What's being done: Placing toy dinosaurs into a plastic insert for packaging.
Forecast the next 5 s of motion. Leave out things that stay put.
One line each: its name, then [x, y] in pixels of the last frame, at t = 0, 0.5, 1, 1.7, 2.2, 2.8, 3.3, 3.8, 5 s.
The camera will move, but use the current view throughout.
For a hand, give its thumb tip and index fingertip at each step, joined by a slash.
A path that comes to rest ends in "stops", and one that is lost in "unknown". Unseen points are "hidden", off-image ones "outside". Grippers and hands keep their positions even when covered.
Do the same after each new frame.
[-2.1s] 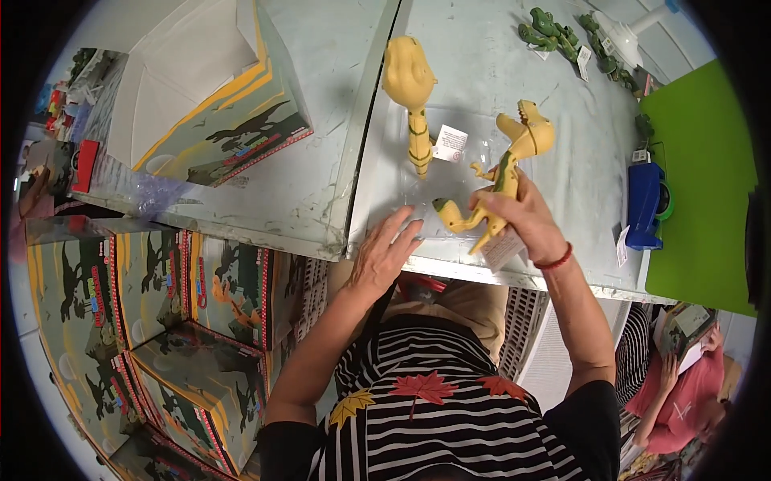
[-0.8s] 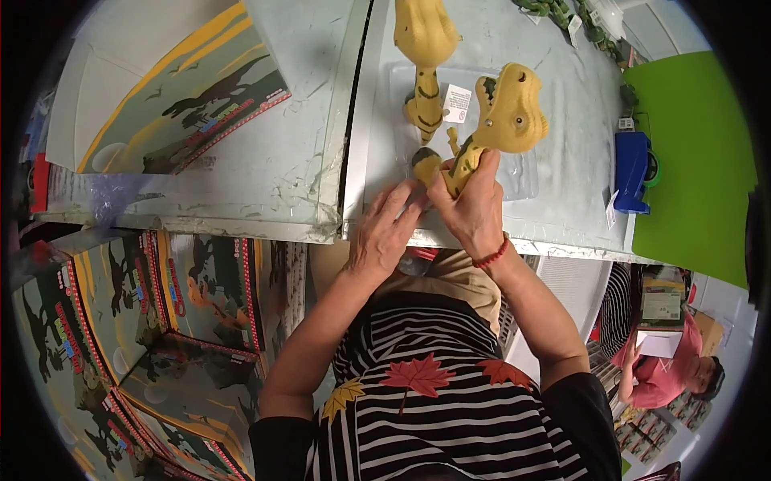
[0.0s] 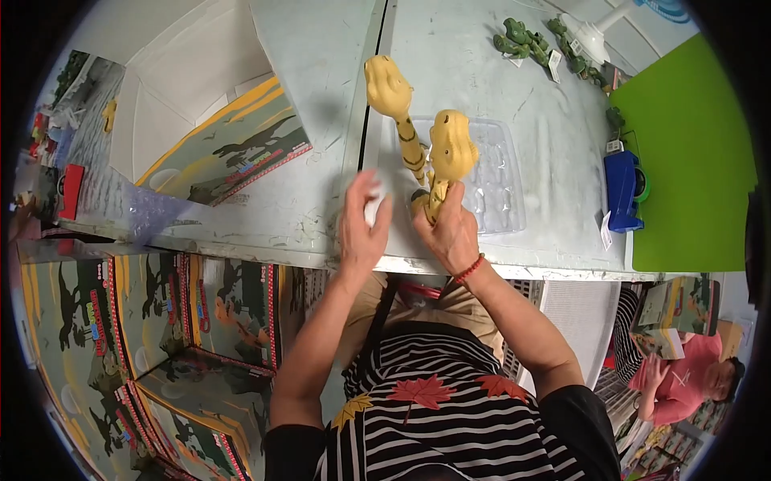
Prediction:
yellow toy dinosaur: [401, 118] [407, 113] [430, 121] [430, 111] [444, 98] stops
clear plastic insert tray: [467, 177] [468, 176] [466, 177] [475, 179] [485, 185] [449, 184] [429, 194] [471, 178] [471, 178]
green toy dinosaur: [512, 44] [512, 44] [512, 44] [512, 44] [512, 44] [510, 46] [535, 52] [577, 170] [596, 200]
left hand: [391, 203]/[375, 174] [424, 177]/[412, 154] [423, 186]/[419, 153] [421, 179]/[417, 147] [398, 192]/[378, 150] [377, 230]/[363, 203] [366, 227]/[357, 206] [544, 254]/[536, 209] [543, 244]/[532, 205]
right hand: [421, 206]/[445, 189] [424, 206]/[446, 193] [424, 208]/[446, 192] [417, 205]/[444, 181] [465, 223]/[505, 175] [501, 66]/[505, 47] [523, 50]/[530, 46] [623, 156]/[607, 152] [567, 239]/[573, 228]

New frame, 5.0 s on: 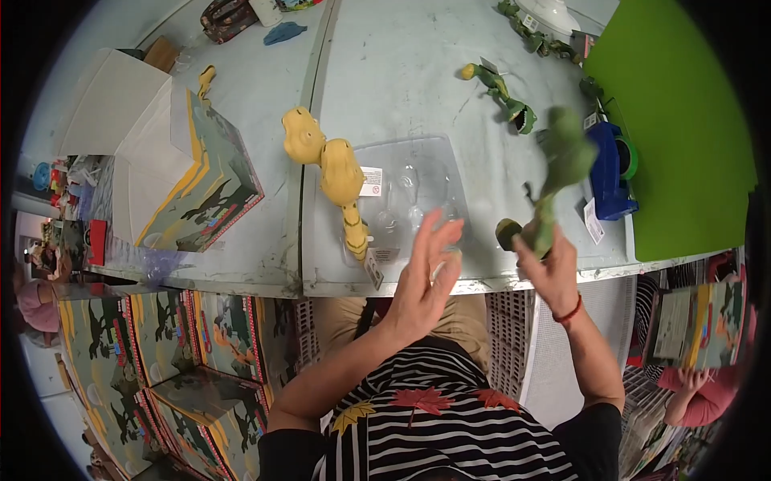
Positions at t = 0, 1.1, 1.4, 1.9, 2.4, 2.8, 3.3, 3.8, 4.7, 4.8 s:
green toy dinosaur: [548, 192] [412, 146] [403, 141] [420, 138] [449, 136] [428, 144] [403, 140] [397, 164] [381, 156] [380, 153]
left hand: [457, 259]/[445, 217] [434, 292]/[432, 263] [435, 293]/[432, 265] [437, 293]/[432, 262] [290, 235]/[298, 227] [331, 230]/[329, 214] [345, 247]/[345, 218] [349, 243]/[349, 220] [350, 243]/[351, 222] [352, 238]/[353, 218]
right hand: [516, 245]/[525, 231] [398, 176]/[406, 175] [389, 178]/[404, 173] [404, 166]/[400, 164] [424, 171]/[426, 156] [405, 178]/[408, 173] [381, 189]/[397, 177] [382, 194]/[399, 174] [373, 200]/[390, 177] [372, 200]/[389, 175]

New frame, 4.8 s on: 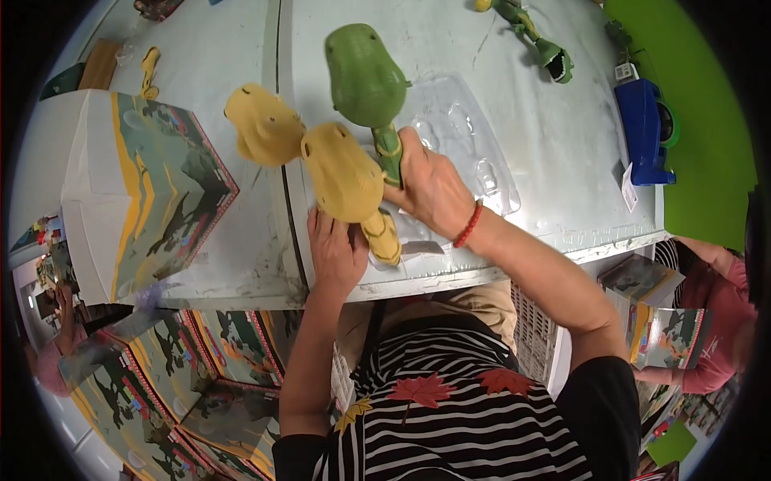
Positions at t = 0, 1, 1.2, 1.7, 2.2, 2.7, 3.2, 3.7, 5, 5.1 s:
clear plastic insert tray: [428, 168] [409, 176] [410, 179] [407, 177] [417, 177] [426, 170] [426, 167] [418, 168] stops
green toy dinosaur: [381, 120] [429, 105] [435, 135] [435, 94] [400, 106] [375, 131] [384, 115] stops
green toy dinosaur: [530, 34] [530, 34] [530, 34] [530, 34] [530, 34] [530, 34] [530, 34] [550, 40] [627, 221] [625, 221]
left hand: [356, 228]/[355, 205] [358, 241]/[357, 217] [355, 242]/[356, 218] [353, 240]/[357, 215] [357, 239]/[355, 214] [362, 236]/[363, 211] [356, 228]/[343, 197] [320, 250]/[299, 223] [484, 274]/[431, 230] [482, 267]/[420, 222]
right hand: [377, 184]/[397, 149] [414, 178]/[413, 153] [436, 207]/[432, 193] [413, 160]/[407, 140] [401, 177]/[416, 147] [393, 182]/[401, 147] [413, 177]/[431, 125] [561, 80]/[568, 63] [599, 225]/[592, 207] [604, 227]/[595, 208]

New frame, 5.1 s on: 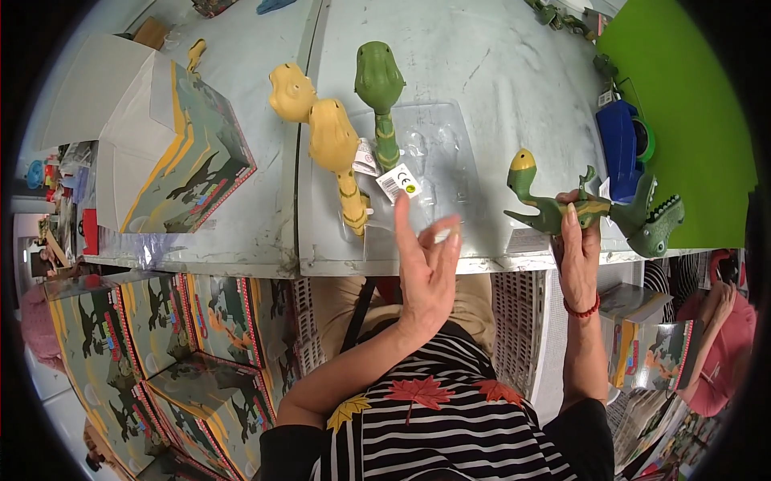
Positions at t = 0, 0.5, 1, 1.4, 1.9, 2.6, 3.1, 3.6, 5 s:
clear plastic insert tray: [410, 168] [410, 168] [411, 173] [420, 181] [419, 187] [428, 180] [414, 168] [397, 195] [422, 169]
green toy dinosaur: [593, 210] [605, 201] [444, 168] [417, 165] [413, 160] [411, 161] [405, 152] stops
green toy dinosaur: [605, 69] [605, 69] [605, 69] [605, 69] [605, 69] [605, 69] [605, 69] [605, 67] [562, 225]
left hand: [452, 236]/[403, 196] [465, 218]/[458, 195] [397, 267]/[395, 244] [394, 269]/[395, 252] [383, 262]/[361, 198] [386, 248]/[372, 196] [374, 246]/[360, 197] [360, 267]/[345, 231] [512, 279]/[533, 236]
right hand: [569, 211]/[562, 198] [585, 203]/[575, 185] [422, 204]/[453, 202] [399, 199]/[429, 201] [401, 193]/[435, 200] [397, 194]/[417, 192] [395, 209]/[433, 189] [605, 70]/[611, 67] [584, 210]/[557, 194]

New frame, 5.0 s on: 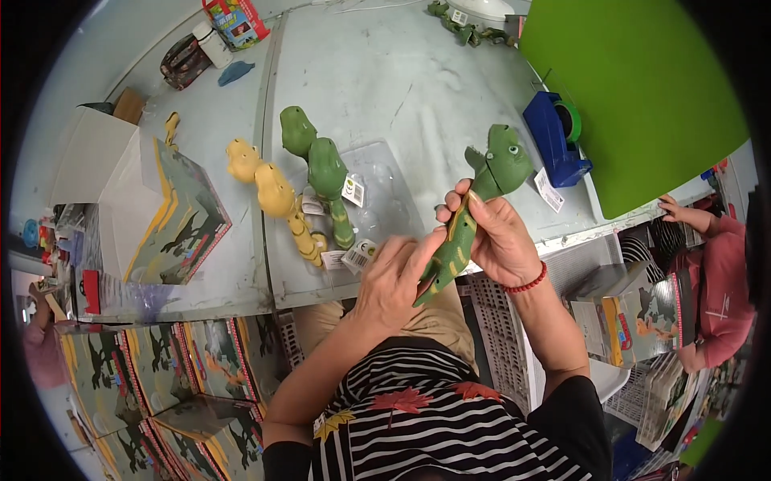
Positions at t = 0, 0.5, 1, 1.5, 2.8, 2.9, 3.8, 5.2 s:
clear plastic insert tray: [359, 204] [359, 204] [359, 204] [359, 203] [358, 198] [353, 197] hidden [365, 232]
green toy dinosaur: [469, 216] [484, 228] [459, 219] [406, 196] [366, 182] [364, 176] [360, 165] [360, 165]
green toy dinosaur: [482, 35] [482, 35] [482, 35] [482, 35] [482, 35] [482, 35] [480, 32] [430, 83]
left hand: [439, 275]/[437, 231] [457, 282]/[466, 256] [446, 295]/[441, 259] [377, 282]/[380, 264] [380, 293]/[380, 277] [369, 297]/[363, 283] unknown
right hand: [481, 197]/[454, 192] [476, 253]/[473, 240] [448, 261]/[458, 244] [397, 233]/[411, 219] [369, 230]/[389, 218] [363, 233]/[388, 209] [452, 35]/[465, 22] [448, 97]/[443, 87]

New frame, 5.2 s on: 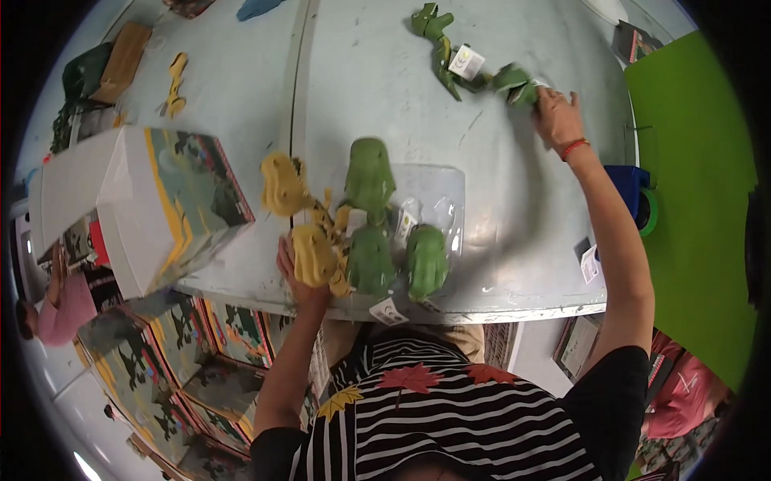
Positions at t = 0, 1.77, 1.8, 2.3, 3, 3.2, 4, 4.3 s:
clear plastic insert tray: [400, 231] [410, 258] stops
green toy dinosaur: [520, 89] [540, 199] [540, 196] [564, 174] [553, 175] [550, 172] [578, 256] [578, 256]
open dinosaur-print display box: [157, 204] [203, 70] [205, 67] [213, 72] stops
yellow toy dinosaur: [176, 84] [176, 84] [176, 84] [176, 84] [153, 133] [124, 192] [513, 371] [506, 335]
left hand: [325, 270]/[309, 249] [256, 86]/[241, 89] [255, 82]/[239, 83] [176, 153]/[167, 154] [165, 154]/[168, 157] [138, 199]/[144, 189] [468, 344]/[475, 365] [453, 317]/[466, 338]
right hand: [535, 112]/[533, 96] [538, 187]/[534, 191] [537, 185]/[534, 189] [555, 184]/[552, 185] [547, 188]/[541, 192] [551, 165]/[544, 170] [500, 393]/[501, 348] [483, 363]/[487, 333]

